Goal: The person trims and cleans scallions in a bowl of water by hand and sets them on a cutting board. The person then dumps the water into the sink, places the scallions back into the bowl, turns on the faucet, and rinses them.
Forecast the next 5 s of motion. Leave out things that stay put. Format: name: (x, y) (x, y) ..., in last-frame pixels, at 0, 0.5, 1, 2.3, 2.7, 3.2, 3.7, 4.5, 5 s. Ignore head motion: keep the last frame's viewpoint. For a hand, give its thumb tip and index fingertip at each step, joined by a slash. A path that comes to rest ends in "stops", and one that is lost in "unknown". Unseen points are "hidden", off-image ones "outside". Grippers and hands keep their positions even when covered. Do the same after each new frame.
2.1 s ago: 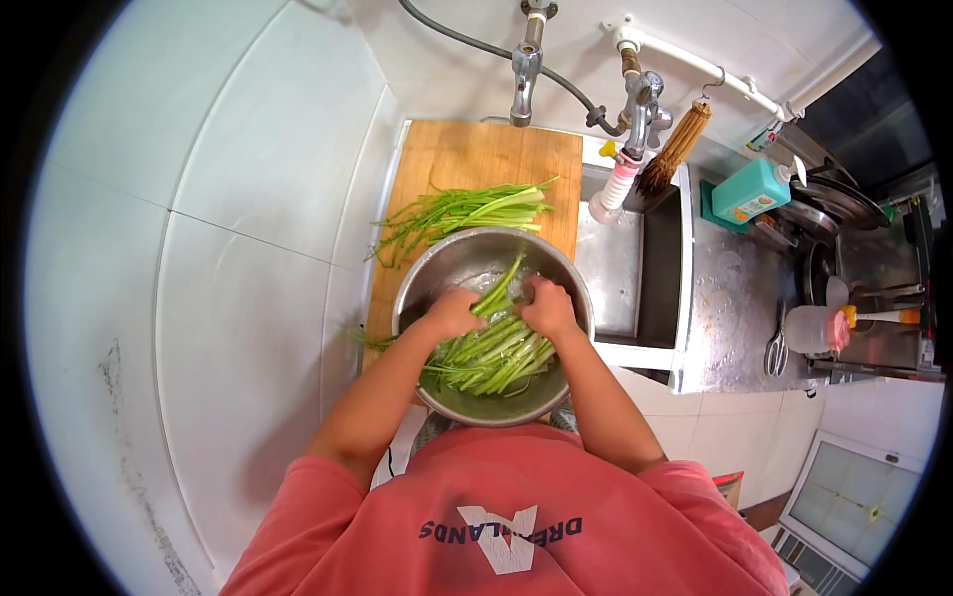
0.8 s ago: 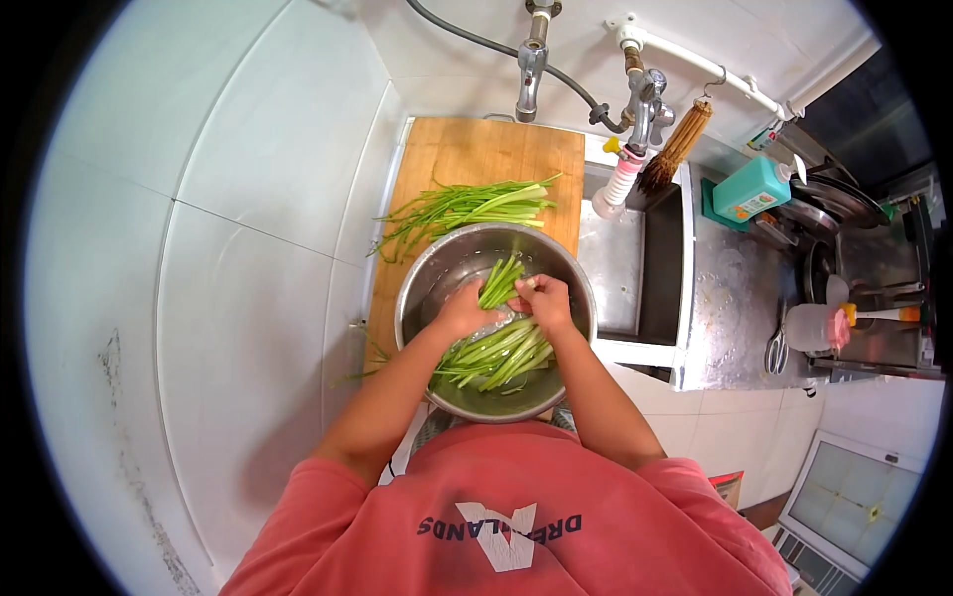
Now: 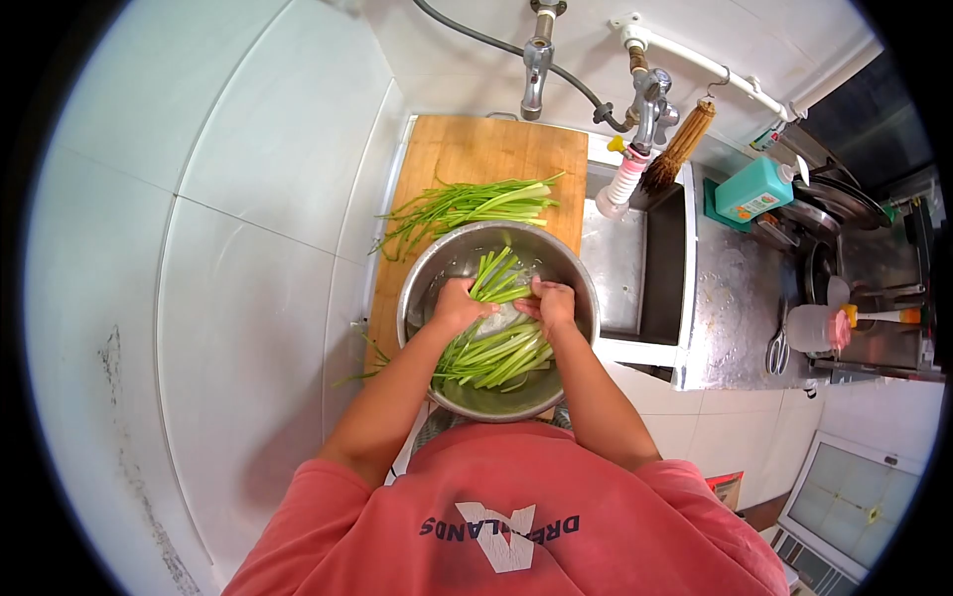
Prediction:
bunch of green scallions: (481, 292) (473, 290) (478, 295) (491, 296) (494, 294) (493, 294) (498, 303) (494, 293) (483, 291)
right hand: (528, 279)/(529, 287) (533, 279)/(530, 280) (526, 285)/(522, 288) (527, 273)/(519, 279) (519, 280)/(520, 281) (511, 286)/(515, 276) (526, 286)/(530, 285) (523, 308)/(531, 294) (520, 289)/(521, 287)

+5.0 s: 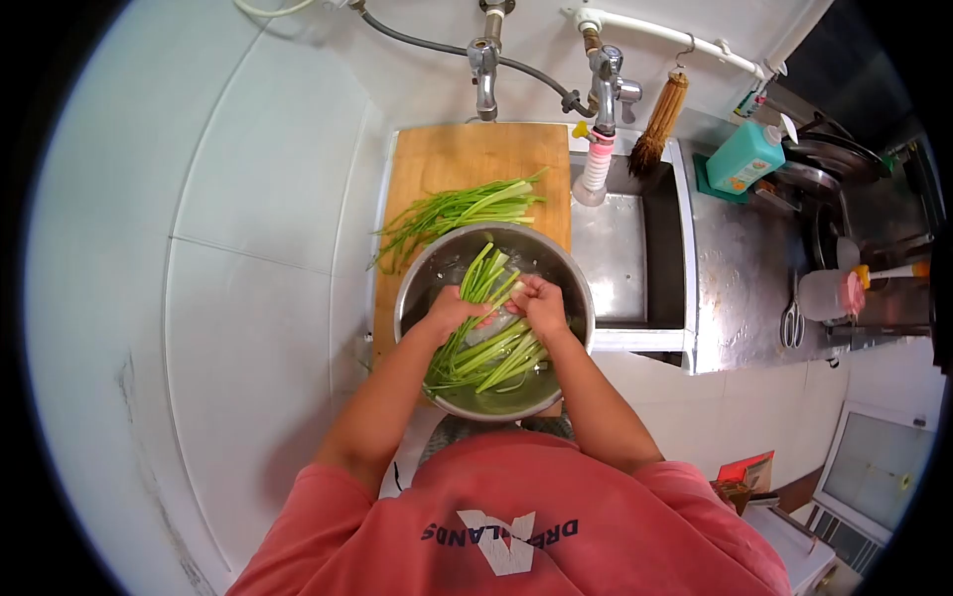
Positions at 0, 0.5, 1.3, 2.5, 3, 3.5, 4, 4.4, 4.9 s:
bunch of green scallions: (475, 294) (499, 296) (496, 297) (496, 307) (488, 287) (488, 283) (490, 283) (484, 259) (484, 261)
left hand: (490, 306)/(492, 303) (502, 311)/(500, 317) (479, 314)/(478, 287) (479, 306)/(483, 289) (478, 304)/(475, 298) (490, 299)/(474, 288) (493, 307)/(483, 294) (498, 270)/(489, 284) (496, 271)/(481, 282)
right hand: (512, 288)/(512, 286) (528, 302)/(526, 302) (511, 305)/(512, 268) (516, 318)/(513, 299) (521, 289)/(526, 251) (536, 253)/(530, 260) (543, 244)/(515, 251) (536, 245)/(532, 241) (542, 250)/(528, 255)

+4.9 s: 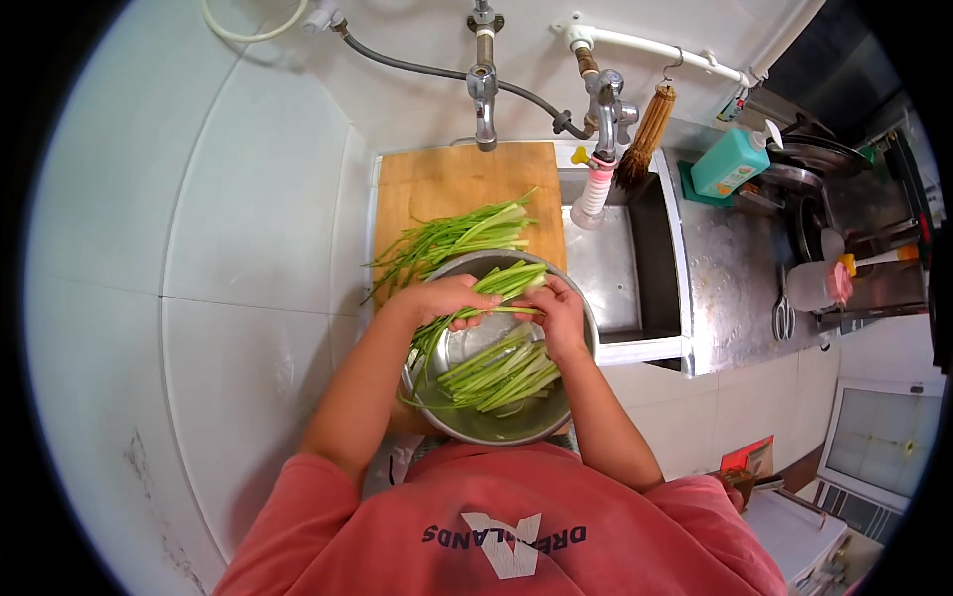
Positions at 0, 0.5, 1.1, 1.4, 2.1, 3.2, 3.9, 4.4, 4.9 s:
bunch of green scallions: (485, 291) (486, 301) (489, 211) (484, 223) (464, 237) hidden hidden hidden hidden
bunch of pale-stemmed scallions: hidden hidden hidden hidden (505, 360) (491, 337) (492, 337) (485, 338) (484, 337)
left hand: (502, 302)/(487, 313) (499, 316)/(481, 322) (492, 224)/(482, 198) (480, 240)/(485, 214) (510, 342)/(502, 342) (493, 328)/(489, 324) (485, 322)/(482, 317) (470, 309)/(469, 305) (471, 314)/(472, 323)
right hand: (545, 277)/(531, 283) (557, 282)/(534, 289) (529, 263)/(513, 275) (531, 306)/(534, 304) (514, 317)/(524, 319) (498, 324)/(513, 314) (513, 317)/(515, 309) (509, 317)/(512, 318) (513, 308)/(515, 302)

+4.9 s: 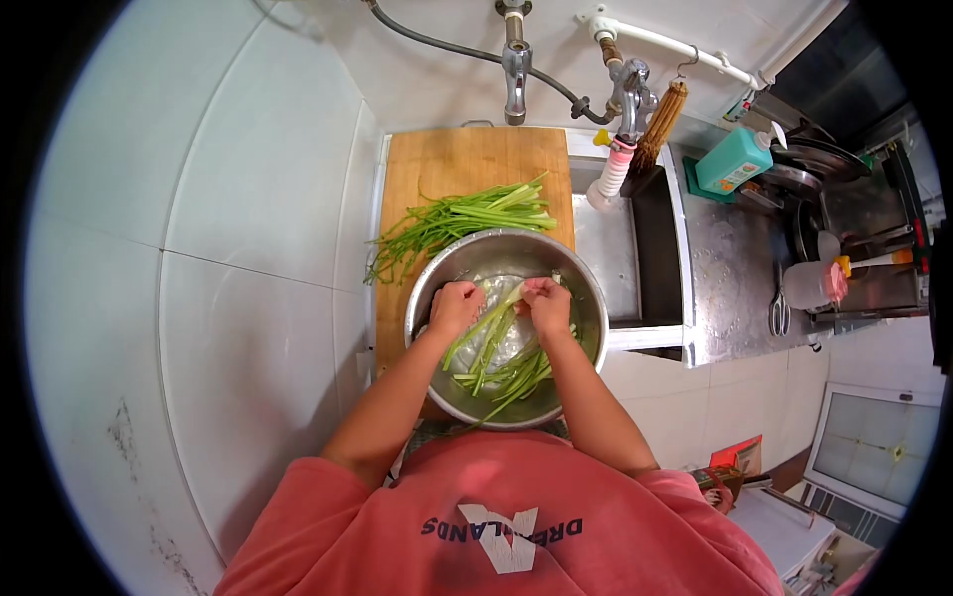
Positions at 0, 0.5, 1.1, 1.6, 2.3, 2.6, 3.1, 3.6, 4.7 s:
bunch of pale-stemmed scallions: (491, 317) (490, 320) (489, 331) (491, 321) (488, 322) (489, 318) (490, 317) (488, 300) (493, 294)
left hand: (480, 293)/(480, 303) (488, 289)/(490, 289) (499, 297)/(490, 308) (502, 303)/(493, 304) (487, 313)/(489, 307) (487, 316)/(492, 308) (484, 313)/(484, 306) (492, 311)/(494, 307) (511, 309)/(502, 295)
right hand: (522, 289)/(523, 284) (513, 299)/(520, 297) (504, 303)/(512, 292) (512, 298)/(516, 299) (516, 300)/(518, 296) (514, 304)/(515, 298) (517, 300)/(518, 301) (531, 281)/(532, 277) (520, 278)/(518, 284)

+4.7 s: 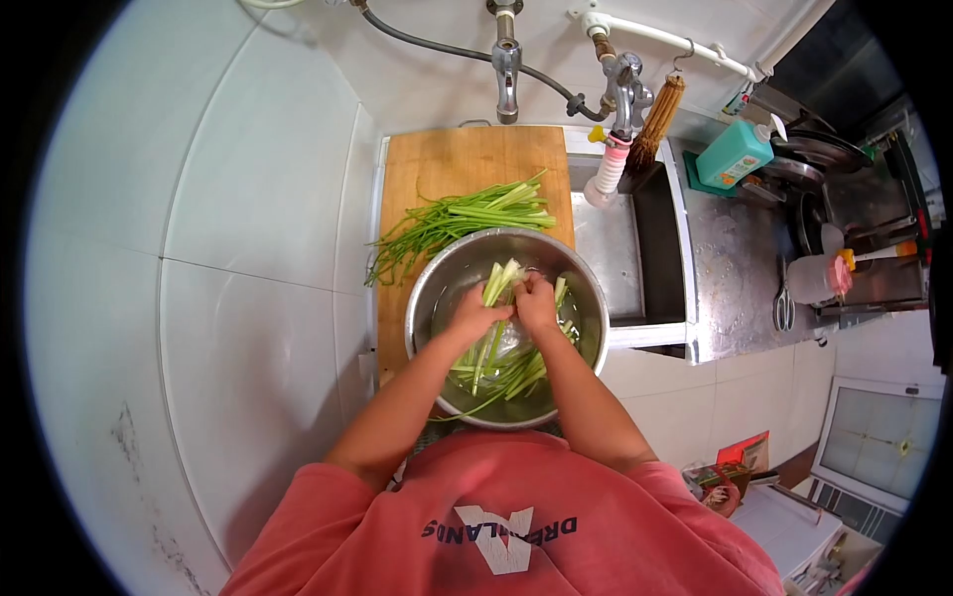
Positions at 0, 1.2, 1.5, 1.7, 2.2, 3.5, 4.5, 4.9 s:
bunch of pale-stemmed scallions: (493, 294) (492, 294) (499, 296) (501, 294) (494, 311) (507, 311) (499, 297) (500, 295)
left hand: (511, 309)/(502, 294) (501, 311)/(502, 300) (507, 309)/(504, 308) (506, 306)/(504, 308) (495, 325)/(495, 326) (518, 344)/(519, 324) (511, 312)/(508, 310) (510, 314)/(507, 313)
right hand: (520, 278)/(518, 284) (508, 303)/(506, 289) (518, 299)/(515, 298) (523, 296)/(520, 297) (534, 295)/(530, 292) (529, 298)/(525, 288) (517, 298)/(516, 310) (530, 291)/(526, 298)

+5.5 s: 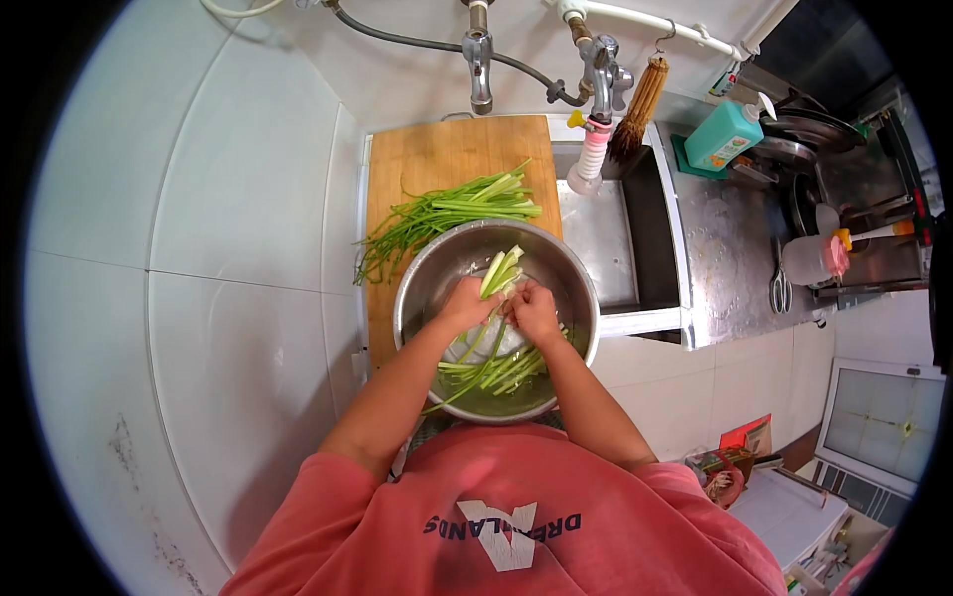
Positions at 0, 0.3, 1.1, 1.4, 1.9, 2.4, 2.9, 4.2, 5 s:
left hand: (502, 298)/(500, 299) (501, 303)/(500, 302) (496, 303)/(497, 302) (496, 304)/(498, 302) (495, 308)/(491, 307) (496, 309)/(495, 308) (501, 293)/(498, 296) (495, 305)/(480, 300) (507, 311)/(505, 302)
right hand: (510, 293)/(510, 295) (514, 296)/(511, 296) (496, 307)/(505, 300) (498, 307)/(506, 301) (502, 303)/(504, 303) (500, 304)/(502, 306) (508, 292)/(507, 299) (521, 304)/(526, 292) (513, 313)/(521, 303)

